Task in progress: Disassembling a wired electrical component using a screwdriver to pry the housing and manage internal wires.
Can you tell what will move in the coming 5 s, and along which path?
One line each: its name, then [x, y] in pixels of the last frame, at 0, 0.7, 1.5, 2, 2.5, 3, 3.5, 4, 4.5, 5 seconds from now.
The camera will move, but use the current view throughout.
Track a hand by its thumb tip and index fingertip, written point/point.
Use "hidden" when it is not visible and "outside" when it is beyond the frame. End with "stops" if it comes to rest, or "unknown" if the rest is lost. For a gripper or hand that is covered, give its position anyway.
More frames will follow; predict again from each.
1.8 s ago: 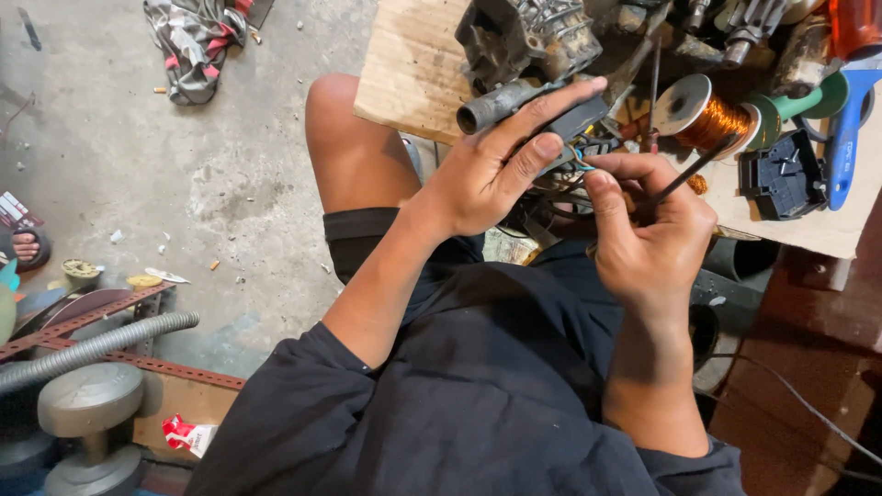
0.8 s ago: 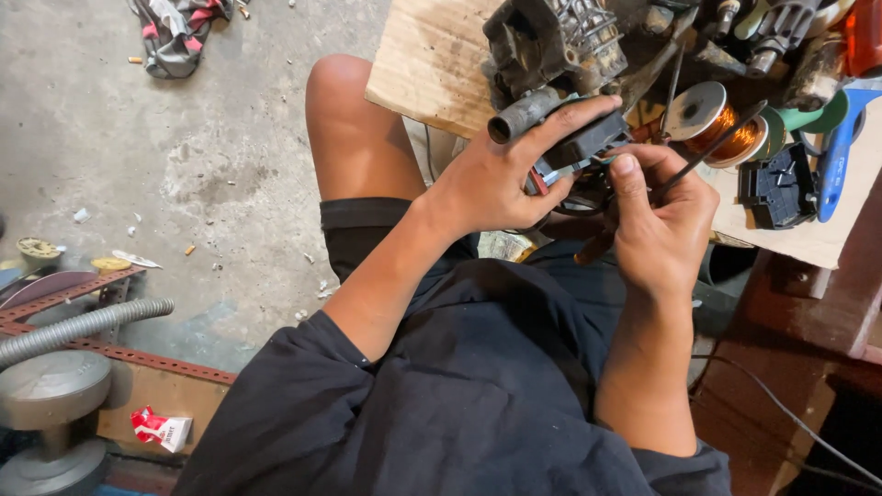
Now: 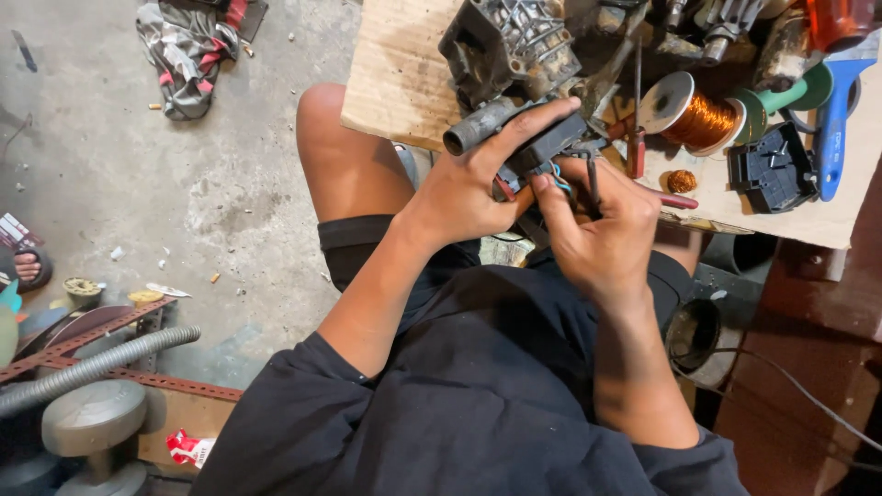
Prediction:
black wired switch housing on metal pump body: [531, 121] [533, 123] [525, 118] [524, 116] [522, 117] [500, 116] [511, 115] [522, 120] [517, 120] [515, 112]
thin dark metal file: [594, 186] [605, 195] [580, 183] [593, 180] [562, 218] [634, 166] [636, 181] [631, 158] [632, 178] [652, 177]
left hand: [542, 179]/[567, 114] [542, 185]/[569, 109] [535, 176]/[558, 100] [546, 177]/[566, 97] [553, 171]/[563, 93] [517, 170]/[520, 76] [521, 176]/[530, 81] [532, 170]/[546, 89] [530, 169]/[538, 88] [532, 160]/[533, 78]
right hand: [545, 174]/[556, 182] [571, 159]/[572, 154] [565, 157]/[574, 148] [556, 163]/[572, 156] [572, 180]/[586, 175] [555, 163]/[548, 152] [553, 148]/[556, 144] [555, 136]/[565, 160] [561, 130]/[564, 152] [563, 131]/[569, 154]

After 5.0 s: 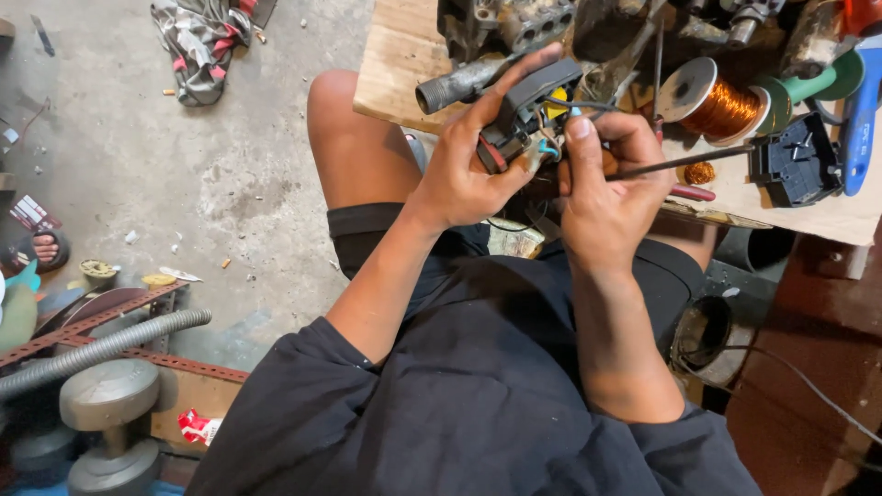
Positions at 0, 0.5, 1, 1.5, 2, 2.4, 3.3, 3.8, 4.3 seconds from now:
black wired switch housing on metal pump body: [529, 96] [525, 100] [527, 109] [526, 104] [535, 101] [536, 101] [542, 94] [464, 64] [483, 91]
thin dark metal file: [668, 164] [664, 162] [663, 158] [653, 160] [647, 166] [618, 203] [569, 198] [632, 174] [603, 204]
left hand: [545, 147]/[549, 60] [536, 145]/[543, 61] [541, 150]/[542, 71] [537, 150]/[540, 68] [532, 160]/[542, 64] [493, 111]/[544, 69] [502, 158]/[544, 64] [386, 68]/[421, 30] [413, 98]/[460, 56]
right hand: [578, 116]/[583, 140] [576, 120]/[578, 146] [578, 118]/[575, 135] [583, 119]/[579, 132] [564, 141]/[572, 134] [542, 166]/[556, 142] [502, 164]/[506, 129] [571, 175]/[581, 132] [534, 187]/[546, 151]

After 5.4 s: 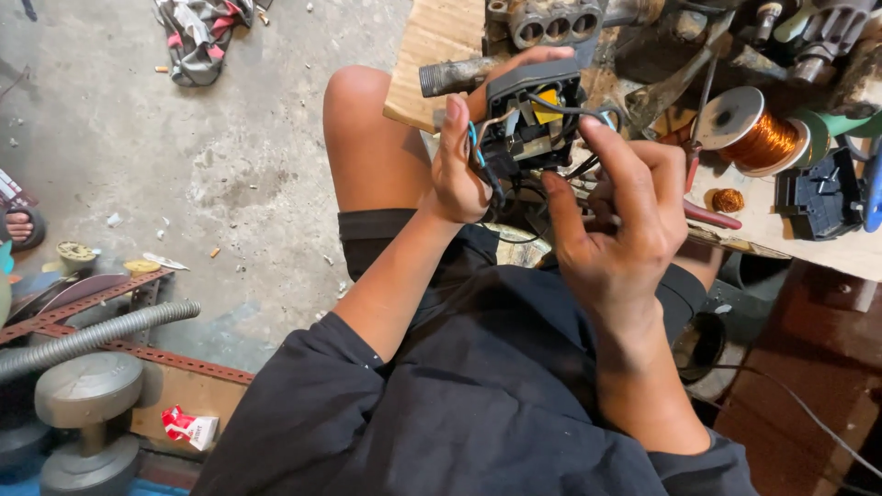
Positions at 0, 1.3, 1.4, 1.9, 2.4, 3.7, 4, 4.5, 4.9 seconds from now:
black wired switch housing on metal pump body: [532, 113] [551, 106] [545, 104] [544, 111] [549, 109] [548, 115] [545, 97] [538, 187] [628, 264]
thin dark metal file: hidden [665, 190] [654, 203] [648, 219] [662, 191] [604, 207] [586, 228] [657, 280] [712, 369]
left hand: [452, 97]/[554, 62] [494, 102]/[581, 55] [491, 99]/[577, 59] [478, 100]/[569, 65] [491, 107]/[571, 68] [490, 102]/[577, 72] [485, 80]/[557, 68] [465, 210]/[460, 164] [568, 238]/[627, 202]
right hand: [561, 167]/[595, 125] [569, 151]/[582, 143] [563, 156]/[582, 143] [559, 169]/[579, 155] [577, 150]/[587, 152] [595, 153]/[592, 143] [585, 149]/[596, 130] [608, 249]/[621, 230] [644, 320]/[680, 337]

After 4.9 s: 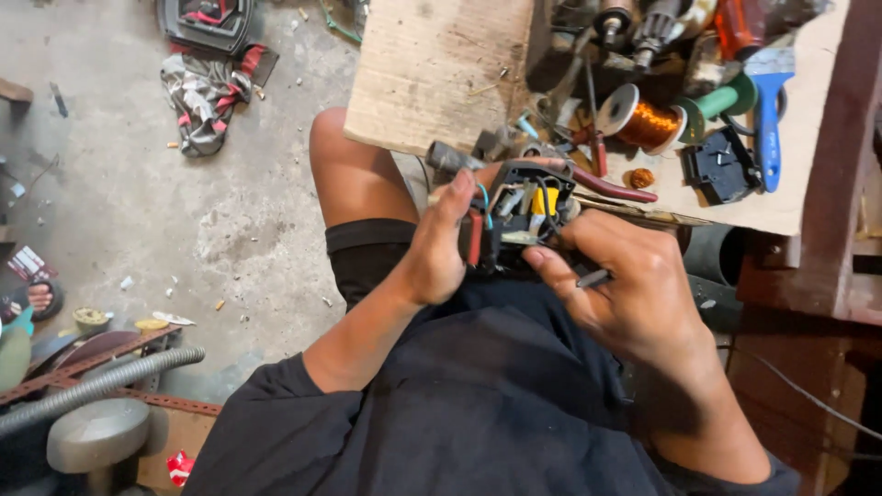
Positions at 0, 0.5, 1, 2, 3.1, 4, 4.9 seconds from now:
black wired switch housing on metal pump body: [521, 209] [542, 138] [531, 143] [521, 147] [525, 126] [512, 109] [532, 147]
thin dark metal file: [593, 278] [599, 211] [565, 214] [555, 215] [563, 220] [591, 156] [700, 156]
left hand: [471, 193]/[522, 169] [532, 113]/[515, 82] [511, 116]/[523, 94] [509, 113]/[525, 96] [486, 58]/[536, 59] [524, 109]/[481, 17] [556, 175]/[516, 59]
right hand: [535, 247]/[568, 260] [545, 179]/[568, 220] [534, 174]/[558, 220] [532, 176]/[548, 220] [537, 169]/[549, 131] [583, 168]/[558, 129] [668, 150]/[680, 104]

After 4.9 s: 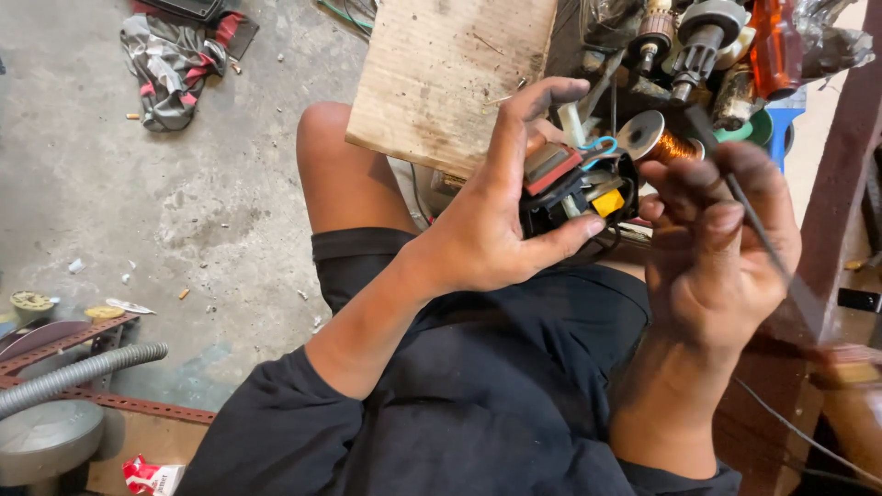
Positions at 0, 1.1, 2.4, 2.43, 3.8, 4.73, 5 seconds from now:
black wired switch housing on metal pump body: [579, 190] [524, 96] [540, 134] [540, 134] [544, 140] [544, 147] [539, 146]
thin dark metal file: [751, 214] [640, 133] hidden hidden hidden hidden hidden
screwdriver with translucent red handle: hidden [610, 102] [726, 191] [728, 192] [683, 185] [705, 130] [696, 80]
left hand: [601, 222]/[573, 94] [532, 97]/outside [552, 162]/[537, 66] [552, 161]/[536, 64] [565, 174]/[555, 75] [562, 181]/[552, 78] [560, 182]/[552, 80]
right hand: [722, 206]/[729, 152] [654, 188]/[651, 157] [696, 180]/[680, 165] [698, 182]/[684, 165] [614, 171]/[654, 160] [617, 128]/[657, 118] [612, 102]/[653, 88]

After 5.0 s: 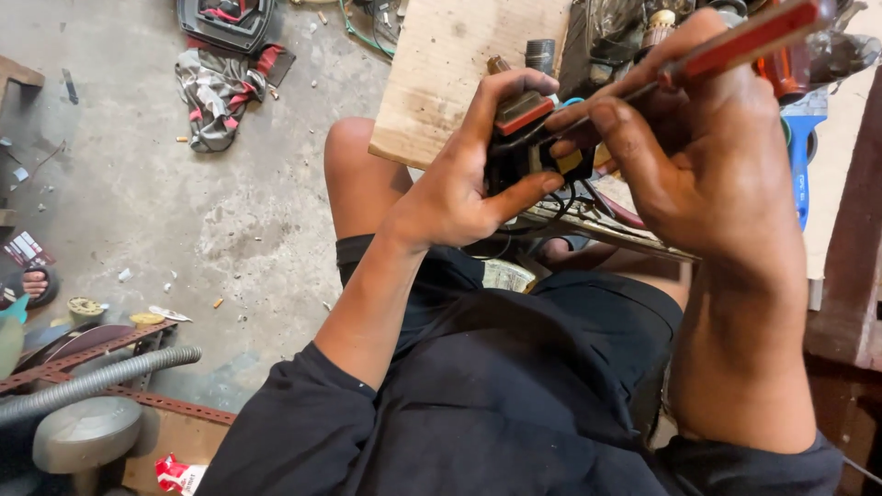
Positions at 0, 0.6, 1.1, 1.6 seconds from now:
screwdriver with translucent red handle: [675, 76] [671, 188] [682, 174] [687, 93]
right hand: [600, 99]/[636, 84] [688, 203]/[685, 150] [738, 171]/[687, 188] [688, 54]/[672, 114]

